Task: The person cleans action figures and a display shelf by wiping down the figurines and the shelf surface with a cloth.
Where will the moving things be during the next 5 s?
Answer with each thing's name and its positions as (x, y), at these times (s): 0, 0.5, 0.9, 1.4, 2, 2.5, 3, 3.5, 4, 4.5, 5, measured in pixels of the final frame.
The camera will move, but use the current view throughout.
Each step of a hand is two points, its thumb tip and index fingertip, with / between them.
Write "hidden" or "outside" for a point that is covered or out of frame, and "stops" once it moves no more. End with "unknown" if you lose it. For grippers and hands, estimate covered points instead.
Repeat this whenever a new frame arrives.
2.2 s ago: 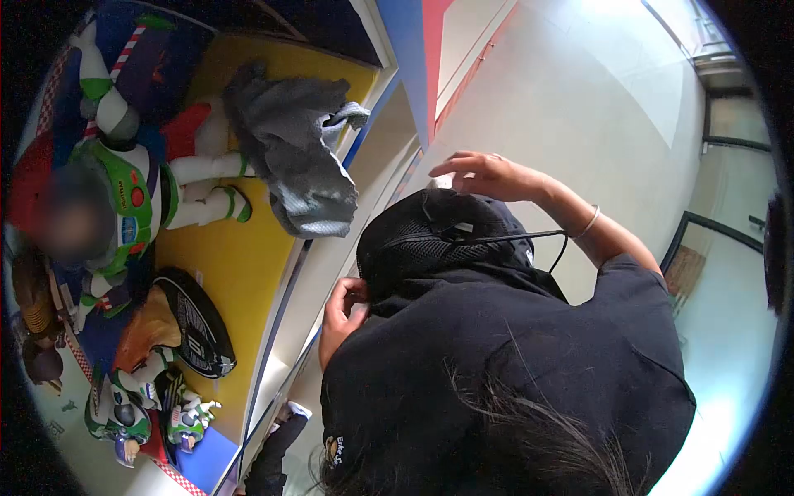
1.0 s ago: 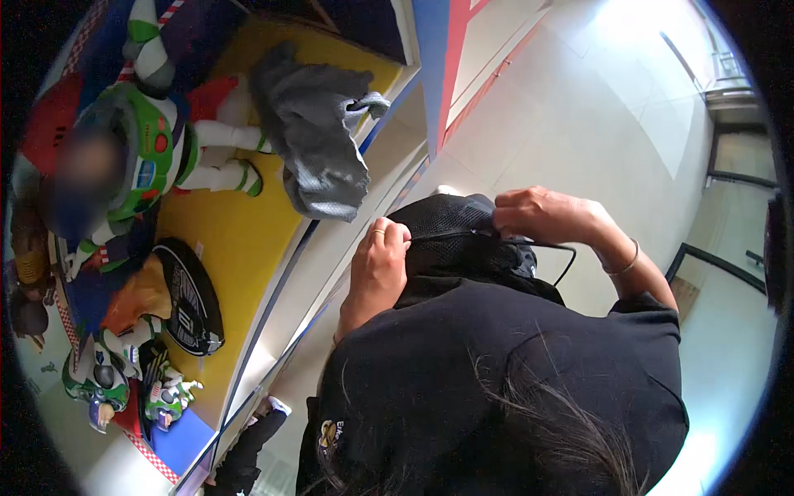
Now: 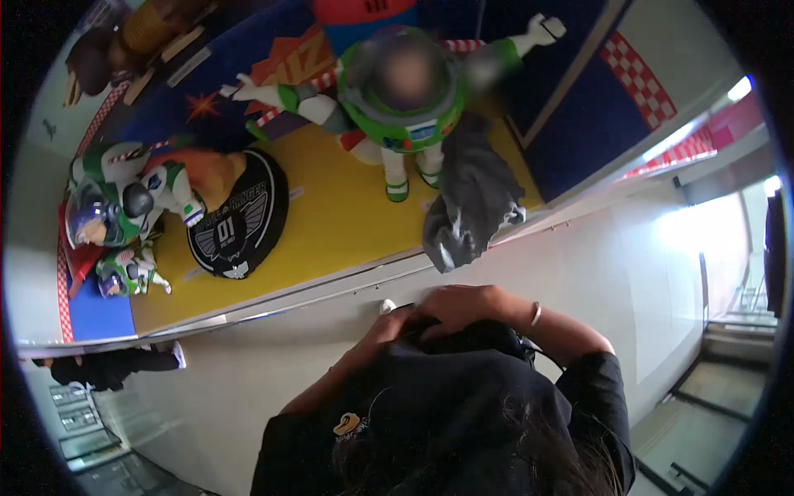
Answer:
gray cleaning cloth: (474, 196) (474, 196) (474, 196) (469, 186) (511, 182) (485, 184) (480, 176) (496, 165) (489, 193) (490, 180) (321, 125)
left hand: (417, 331)/(425, 312) (507, 348)/(510, 345) (422, 324)/(433, 308) (418, 334)/(424, 318) (412, 328)/(422, 305) (374, 245)/(366, 205) (411, 171)/(412, 128) (427, 163)/(430, 130) (433, 164)/(433, 122) (433, 182)/(436, 138) (430, 178)/(431, 122)
right hand: (430, 337)/(420, 324) (528, 364)/(531, 359) (494, 287)/(487, 267) (479, 207)/(477, 188) (537, 195)/(542, 168) (477, 185)/(495, 156) (473, 181)/(484, 148) (490, 194)/(490, 168) (461, 148)/(464, 122) (464, 157)/(465, 121) (426, 145)/(436, 106)

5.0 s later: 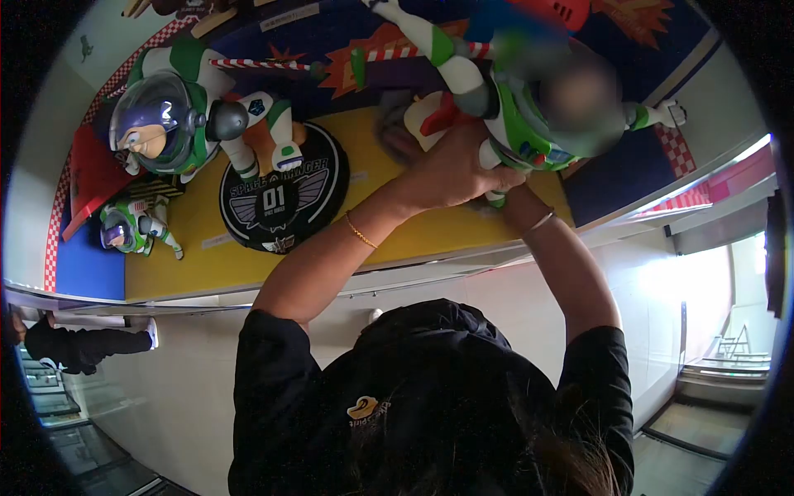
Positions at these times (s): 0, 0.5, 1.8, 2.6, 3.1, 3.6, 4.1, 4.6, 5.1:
gray cleaning cloth: (395, 118) (426, 213) (418, 210) (400, 180) (402, 182) (402, 183) (408, 176) (410, 174) (391, 193)
Buzz Lightyear figure with rocket: (536, 124) (502, 93) (507, 121) stops
left hand: (522, 184)/(526, 140) (501, 157)/(502, 122) (506, 172)/(502, 144) (448, 207)/(446, 172) (411, 227)/(407, 190) (416, 240)/(407, 195) (419, 241)/(413, 196) (414, 233)/(404, 192) (270, 255)/(254, 233)
right hand: (490, 159)/(507, 127) (429, 257)/(405, 219) (409, 260)/(387, 243) (394, 243)/(391, 214) (383, 239)/(376, 204) (393, 233)/(386, 209) (396, 228)/(393, 205) (395, 228)/(391, 204) (384, 223)/(374, 193)

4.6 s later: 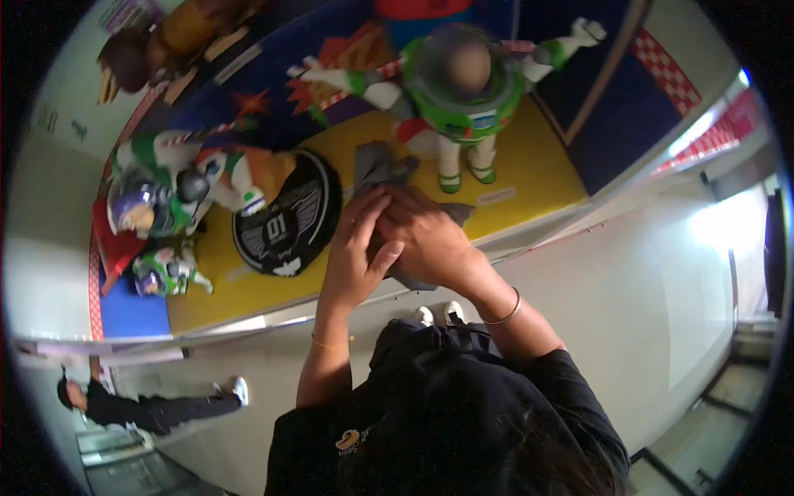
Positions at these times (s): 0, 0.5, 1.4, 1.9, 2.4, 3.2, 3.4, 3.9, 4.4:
gray cleaning cloth: (391, 180) (376, 203) (387, 205) (376, 209) (379, 204) (385, 187) (387, 214) (314, 249) (256, 279)
Buzz Lightyear statue on round black base: (223, 196) (223, 196) (229, 191) (213, 205) (215, 202) (200, 210) (181, 220) (169, 226) (188, 214)
left hand: (403, 239)/(387, 199) (270, 282)/(250, 267) (228, 203)/(221, 161) (218, 211)/(204, 169) (213, 198)/(198, 172) (202, 207)/(192, 192) (180, 215)/(172, 202) (163, 228)/(156, 212) (174, 208)/(165, 189)
right hand: (386, 236)/(377, 213) (376, 233)/(360, 206) (383, 213)/(370, 184) (374, 216)/(364, 186) (379, 214)/(366, 185) (374, 191)/(359, 160) (350, 175)/(338, 147) (299, 232)/(282, 205) (271, 281)/(254, 255)

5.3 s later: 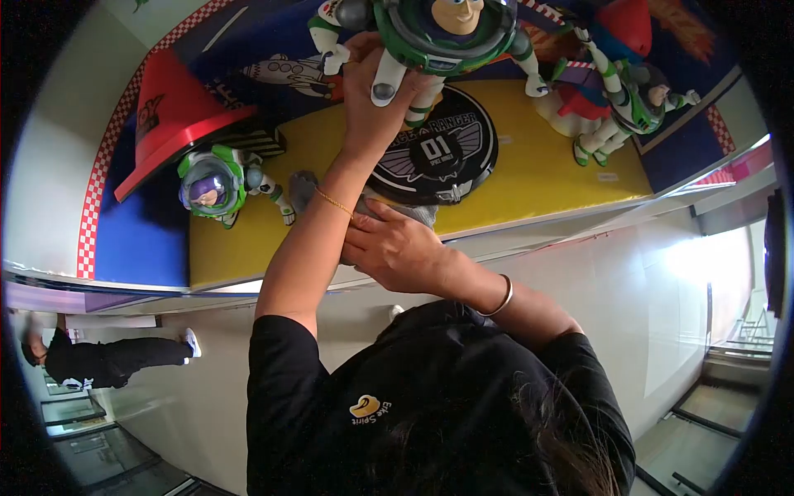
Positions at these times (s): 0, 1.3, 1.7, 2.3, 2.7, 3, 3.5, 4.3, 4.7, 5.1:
gray cleaning cloth: (354, 211) (349, 206) (350, 201) (361, 200) (327, 184) (327, 180) (319, 177) (313, 195) stops
left hand: (431, 79)/(423, 54) (427, 87)/(419, 49) (421, 90)/(416, 51) (349, 181)/(341, 153) (338, 231)/(340, 215) (339, 230)/(339, 216) (325, 226)/(327, 214) (204, 218)/(182, 192) (213, 206)/(204, 182) (218, 208)/(211, 194)
right hand: (359, 258)/(346, 242) (338, 250)/(330, 234) (332, 246)/(328, 230) (321, 232)/(318, 214) (320, 230)/(321, 217) (322, 234)/(322, 219) (319, 233)/(309, 207) (313, 221)/(305, 195) stops

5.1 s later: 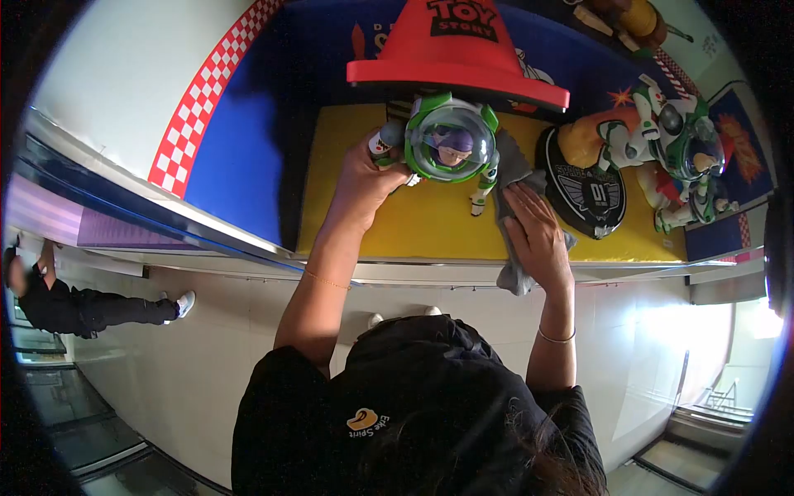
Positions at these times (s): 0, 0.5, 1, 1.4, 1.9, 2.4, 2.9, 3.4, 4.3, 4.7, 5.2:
gray cleaning cloth: (519, 192) (512, 189) (509, 216) (485, 206) (401, 221) (431, 206) (531, 233) (531, 233) (526, 243) (485, 231) (483, 240)
small Buzz Lightyear figure with red cone: (449, 122) (449, 122) (454, 128) (480, 108) (494, 121) (475, 127) (467, 124) (461, 141) (461, 147) stops
left hand: (410, 169)/(407, 147) (411, 173)/(412, 139) (412, 180)/(411, 162) (416, 179)/(411, 160) (418, 169)/(409, 152) (419, 164)/(404, 155) (421, 177)/(406, 167) (419, 179)/(408, 172) (420, 187)/(419, 162) (421, 187)/(417, 165) (421, 189)/(409, 161)
right hand: (511, 222)/(509, 194) (491, 169)/(494, 136) (485, 168)/(483, 137) (459, 159)/(456, 133) (374, 218)/(352, 209) (447, 250)/(425, 234) (520, 258)/(524, 251) (531, 244)/(535, 239) (545, 227)/(544, 220) (508, 182)/(510, 161) (506, 210)/(508, 194)

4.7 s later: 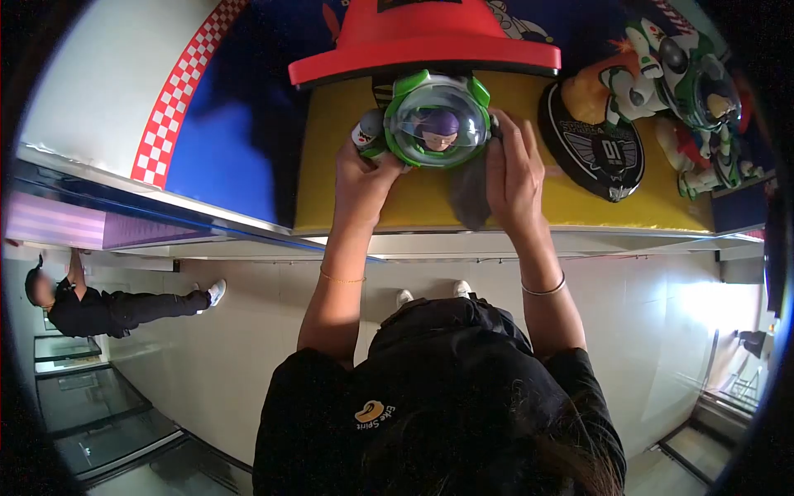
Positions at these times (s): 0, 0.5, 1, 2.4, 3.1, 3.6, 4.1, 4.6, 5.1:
gray cleaning cloth: (474, 192) (479, 204) (476, 260) (381, 126) (384, 155) (379, 193) (396, 208) (381, 190) (379, 194)
left hand: (403, 152)/(396, 130) (404, 154)/(389, 128) (469, 284)/(458, 250) (371, 120)/(374, 111) (372, 160)/(353, 146) (377, 199)/(359, 178) (386, 211)/(381, 187) (360, 162)/(367, 139) (361, 185)/(369, 166)
right hand: (495, 138)/(495, 114) (501, 170)/(503, 153) (501, 239)/(505, 218) (475, 192)/(499, 145) (468, 193)/(500, 146) stops

